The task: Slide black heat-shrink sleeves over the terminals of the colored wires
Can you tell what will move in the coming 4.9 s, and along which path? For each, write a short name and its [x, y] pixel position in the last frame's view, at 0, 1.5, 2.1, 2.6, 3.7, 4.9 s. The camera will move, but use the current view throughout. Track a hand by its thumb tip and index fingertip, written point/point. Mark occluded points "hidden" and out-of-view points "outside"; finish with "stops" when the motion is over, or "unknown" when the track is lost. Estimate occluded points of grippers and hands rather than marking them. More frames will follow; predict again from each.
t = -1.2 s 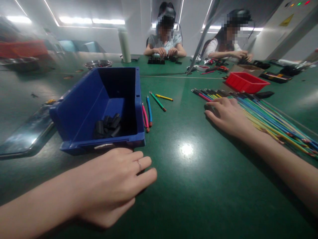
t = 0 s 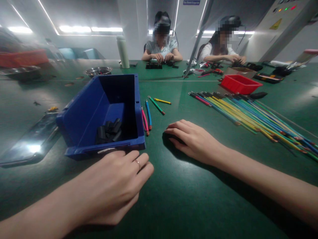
pink double wire with metal terminal: [145, 121] [156, 130] [156, 132] [164, 136] [174, 142] [169, 149]
black heat-shrink sleeve: hidden [150, 183] [151, 180] [161, 176] [145, 148] [150, 151]
blue wire with metal terminal: [149, 115] [150, 115] [154, 121] stops
left hand: [136, 184]/[144, 179] [136, 185]/[143, 185] [140, 180]/[144, 184] [151, 174]/[154, 176] [136, 153]/[147, 150] [142, 160]/[155, 148]
right hand: [170, 138]/[164, 135] [157, 135]/[154, 128] [164, 134]/[165, 137] [176, 143]/[175, 143] [180, 142]/[171, 138] [180, 145]/[166, 144]

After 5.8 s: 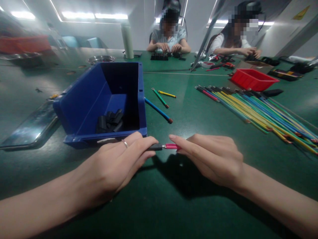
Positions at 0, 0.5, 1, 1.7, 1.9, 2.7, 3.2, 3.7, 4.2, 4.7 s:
pink double wire with metal terminal: [174, 147] [172, 150] [169, 155] [168, 155] [167, 156] [179, 142] [180, 144] [181, 148] stops
black heat-shrink sleeve: [155, 147] [156, 150] [156, 155] [157, 156] [158, 158] [163, 142] [164, 144] [166, 149] stops
left hand: [150, 154]/[158, 143] [153, 159]/[160, 146] [155, 161]/[161, 151] [157, 162]/[162, 152] [157, 165]/[164, 156] [147, 153]/[153, 138] [144, 158]/[156, 140] [149, 160]/[161, 144] [147, 162]/[160, 142] [148, 157]/[156, 142]
right hand: [184, 145]/[169, 139] [183, 149]/[170, 141] [180, 154]/[169, 143] [182, 155]/[169, 144] [180, 157]/[168, 146] [188, 141]/[177, 135] [188, 142]/[177, 136] [186, 145]/[174, 139] stops

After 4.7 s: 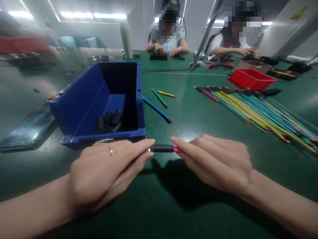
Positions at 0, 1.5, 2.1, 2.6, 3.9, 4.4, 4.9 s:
left hand: [146, 159]/[154, 143] [151, 154]/[154, 146] [162, 146]/[151, 165] [164, 147]/[154, 166] [164, 153]/[147, 175] [162, 155]/[149, 178] [164, 154]/[152, 177]
right hand: [183, 147]/[173, 140] [181, 147]/[170, 142] [172, 143]/[167, 136] [168, 153]/[163, 145] [170, 154]/[167, 152] [170, 155]/[165, 150] [170, 157]/[164, 150]

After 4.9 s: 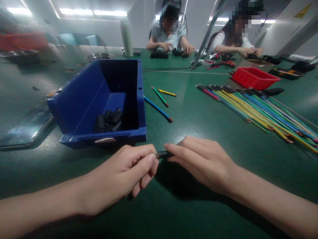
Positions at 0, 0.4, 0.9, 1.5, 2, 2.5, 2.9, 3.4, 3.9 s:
pink double wire with metal terminal: hidden hidden hidden [180, 149] [176, 148] [175, 148] [169, 142] [166, 138] [162, 137]
black heat-shrink sleeve: [164, 155] [165, 155] [166, 153] [166, 151] [163, 149] [163, 151] [152, 144] [149, 139] [145, 138]
left hand: [167, 154]/[153, 177] [166, 155]/[152, 178] [163, 154]/[152, 178] [160, 153]/[151, 170] [162, 149]/[147, 167] [151, 152]/[142, 176] [142, 140]/[130, 169] [136, 134]/[128, 165] [131, 130]/[123, 161]
right hand: [173, 157]/[166, 149] [172, 157]/[165, 150] [175, 154]/[169, 149] [174, 150]/[173, 147] [182, 145]/[178, 147] [177, 150]/[173, 143] [181, 142]/[179, 142] [189, 135]/[175, 135] [191, 137]/[176, 131]

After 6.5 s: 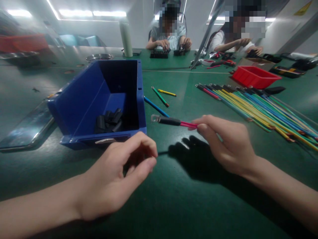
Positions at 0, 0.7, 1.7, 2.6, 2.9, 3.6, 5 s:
pink double wire with metal terminal: [182, 123] [189, 112] [184, 116] [184, 116] [185, 116] [200, 111] [209, 98]
black heat-shrink sleeve: [169, 121] [180, 109] [175, 111] [175, 112] [176, 113] [190, 110] [199, 94]
left hand: [155, 158]/[153, 162] [155, 166]/[163, 166] [128, 124]/[133, 125] [135, 120]/[131, 136] [135, 122]/[128, 142] [136, 122]/[132, 137] [138, 126]/[134, 138]
right hand: [196, 125]/[190, 133] [201, 114]/[196, 111] [194, 124]/[191, 122] [198, 125]/[195, 123] [199, 121]/[199, 122] [218, 112]/[213, 113] [224, 106]/[227, 109]

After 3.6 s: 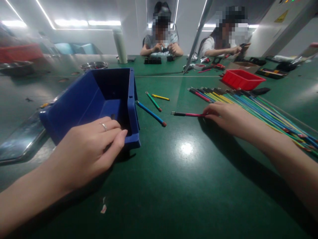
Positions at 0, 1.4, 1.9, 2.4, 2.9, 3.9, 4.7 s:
pink double wire with metal terminal: [189, 115] [197, 103] [201, 96] stops
black heat-shrink sleeve: [179, 114] [188, 99] [194, 92] [193, 91] stops
left hand: [124, 131]/[122, 145] [124, 134]/[124, 145] [124, 134]/[124, 145] [122, 133]/[121, 146] [124, 134]/[118, 143] [135, 137]/[123, 143] [133, 137]/[123, 145]
right hand: [206, 115]/[203, 116] [212, 109]/[216, 112] [210, 105]/[215, 108] [205, 107]/[203, 105] [207, 106]/[203, 104] [166, 127]/[170, 127] [169, 126]/[171, 123]

